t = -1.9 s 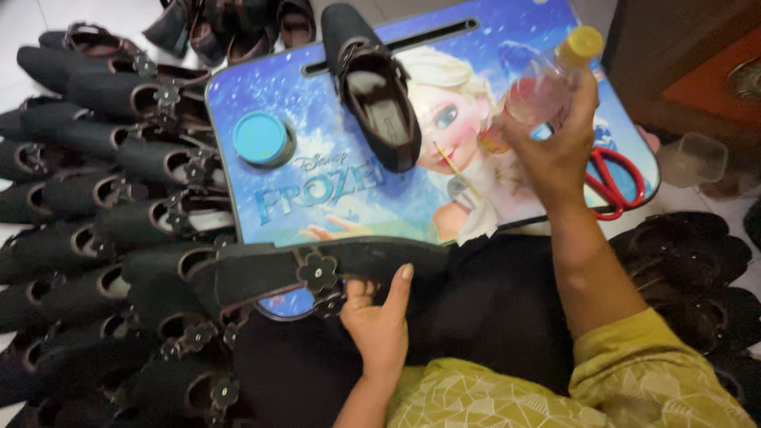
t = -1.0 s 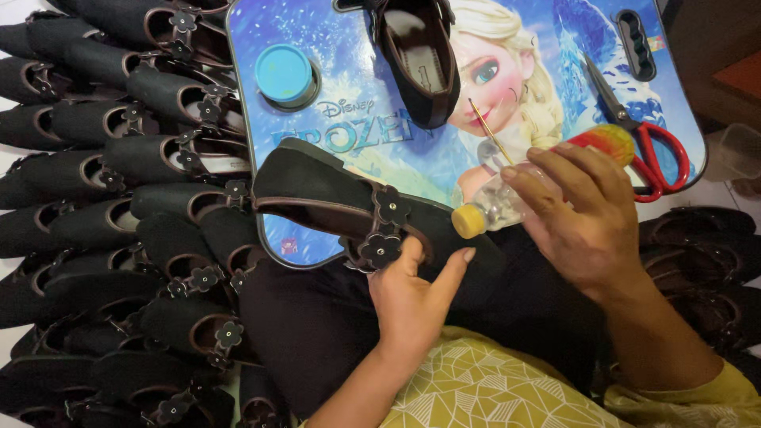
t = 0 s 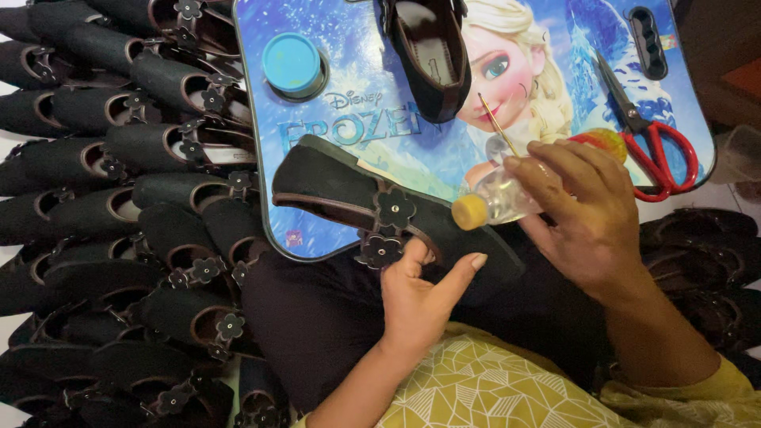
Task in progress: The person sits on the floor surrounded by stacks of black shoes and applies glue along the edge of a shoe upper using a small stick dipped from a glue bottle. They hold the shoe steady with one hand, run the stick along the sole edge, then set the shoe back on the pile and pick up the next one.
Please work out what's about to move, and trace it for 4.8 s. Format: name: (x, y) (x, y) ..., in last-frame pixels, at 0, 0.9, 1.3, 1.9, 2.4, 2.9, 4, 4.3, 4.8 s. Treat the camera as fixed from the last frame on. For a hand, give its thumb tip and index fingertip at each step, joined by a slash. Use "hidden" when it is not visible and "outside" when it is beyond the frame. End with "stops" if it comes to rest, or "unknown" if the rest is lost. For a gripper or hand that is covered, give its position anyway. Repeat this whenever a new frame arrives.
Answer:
black suede shoe with flower strap: (392, 204) (362, 230) (350, 214) (355, 217) (356, 216) (354, 212) stops
plastic bottle with red label and yellow cap: (537, 181) (602, 40) (596, 41) stops
thin wooden stick: (499, 128) (499, 128) (499, 128) hidden hidden (450, 215) (435, 217) stops
left hand: (477, 259)/(458, 241) (450, 259)/(432, 240) (434, 226)/(413, 209) (437, 231)/(418, 215) (434, 227)/(416, 211) (433, 224)/(380, 184) (430, 222)/(405, 194) (430, 224)/(418, 211) (428, 220)/(415, 210)
right hand: (523, 209)/(510, 160) (575, 54)/outside (555, 104)/(577, 101) (519, 117)/(521, 113) (507, 126)/(509, 124) (463, 221)/(462, 205) (451, 228)/(440, 206) (445, 227)/(435, 213) (445, 229)/(433, 215)

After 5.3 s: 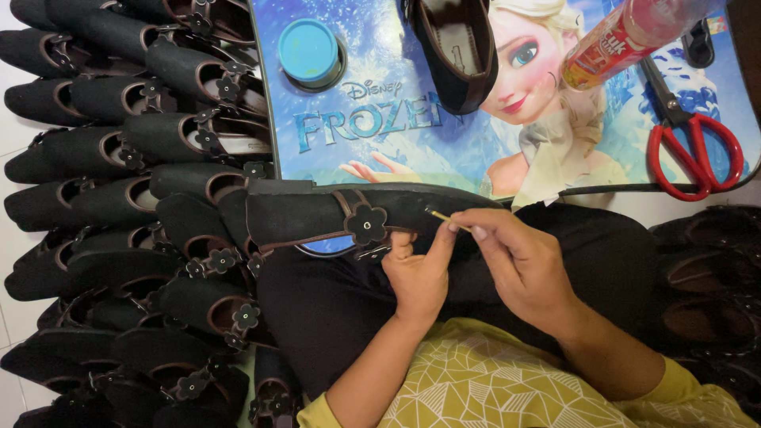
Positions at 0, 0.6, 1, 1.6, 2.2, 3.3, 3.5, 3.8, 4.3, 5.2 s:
right hand: (477, 228)/(462, 216) (464, 232)/(459, 215) (467, 230)/(462, 217) (467, 224)/(465, 214) (472, 218)/(469, 207) (459, 221)/(458, 209) stops

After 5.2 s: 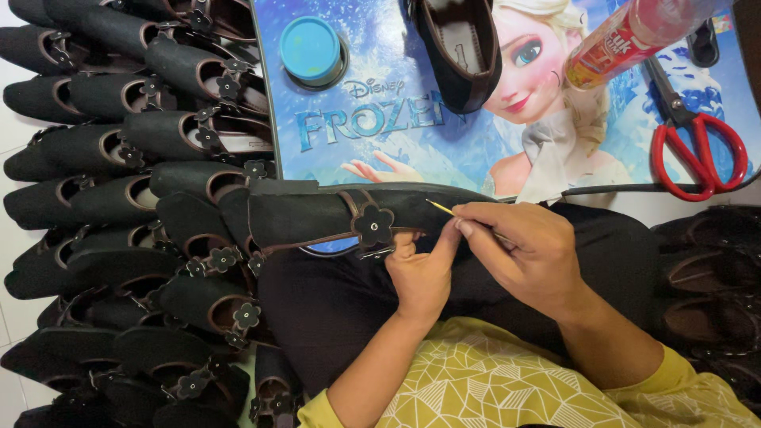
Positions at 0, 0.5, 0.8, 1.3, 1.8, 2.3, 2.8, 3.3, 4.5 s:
left hand: (456, 224)/(440, 215) (456, 225)/(442, 213) (458, 225)/(445, 212) (456, 224)/(442, 216) (456, 223)/(445, 212) (454, 222)/(441, 212) (453, 220)/(438, 211) (444, 221)/(438, 211) (426, 216)/(425, 207)
right hand: (467, 226)/(465, 208) (465, 224)/(466, 205) (472, 222)/(466, 208) (473, 223)/(470, 208) (476, 223)/(472, 210) (469, 230)/(466, 214) (465, 237)/(461, 221) (463, 229)/(462, 213) (471, 210)/(474, 196)

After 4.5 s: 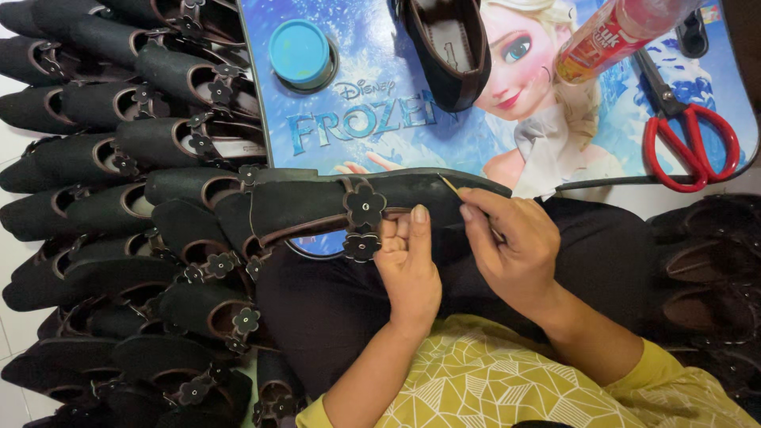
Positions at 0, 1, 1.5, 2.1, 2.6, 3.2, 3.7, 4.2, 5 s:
black suede shoe with flower strap: (375, 200) (387, 208) (389, 210) (393, 209) (397, 210) stops
thin wooden stick: (466, 202) (472, 203) (477, 200) (474, 216) (480, 212) (496, 204) (488, 209) (483, 212) (480, 215)
left hand: (421, 213)/(419, 203) (437, 209)/(427, 195) (440, 214)/(434, 200) (443, 211)/(377, 189) (445, 211)/(379, 185) (444, 214)/(383, 191) (446, 211)/(413, 183) (443, 211)/(439, 197) (446, 209)/(439, 191)
right hand: (466, 205)/(468, 191) (475, 204)/(476, 193) (480, 205)/(481, 192) (479, 221)/(480, 207) (482, 219)/(484, 203) (506, 208)/(499, 192) (486, 218)/(492, 199) (480, 220)/(485, 201) (478, 221)/(483, 205)

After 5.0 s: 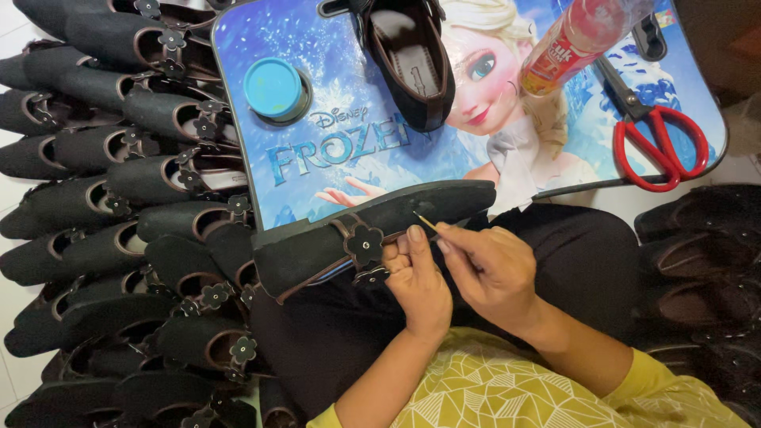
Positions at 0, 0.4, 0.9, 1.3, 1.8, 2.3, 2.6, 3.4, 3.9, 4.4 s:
left hand: (416, 230)/(408, 211) (417, 232)/(360, 209) (417, 234)/(414, 221) (415, 232)/(380, 219) (418, 237)/(419, 230) stops
right hand: (444, 241)/(445, 225) (453, 231)/(455, 215) (457, 240)/(459, 226) (458, 235)/(458, 226) (455, 229)/(458, 217) (453, 242)/(455, 230) (452, 235)/(456, 225) (455, 232)/(459, 218) (459, 230)/(460, 220) (456, 233)/(460, 227)

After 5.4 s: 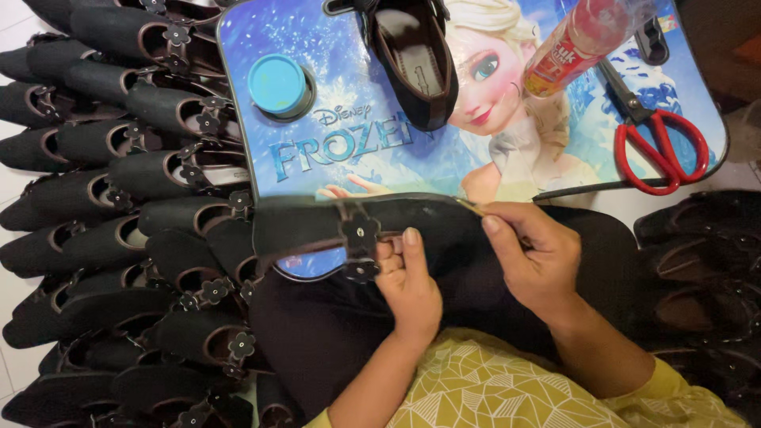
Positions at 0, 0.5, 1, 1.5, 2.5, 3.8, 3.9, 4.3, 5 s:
black suede shoe with flower strap: (375, 228) (364, 218) (357, 219) stops
thin wooden stick: (490, 216) (430, 233) (420, 238) (422, 241) (421, 237) (427, 238) (424, 248) stops
left hand: (413, 238)/(413, 227) (366, 231)/(377, 222) (359, 233)/(374, 223) (356, 235)/(369, 223) (350, 232)/(366, 257) (356, 230)/(362, 265) stops
right hand: (489, 217)/(486, 207) (440, 244)/(432, 232) (429, 245)/(420, 235) (428, 247)/(415, 238) (433, 242)/(424, 233) (435, 243)/(425, 234) (432, 253)/(423, 245) stops

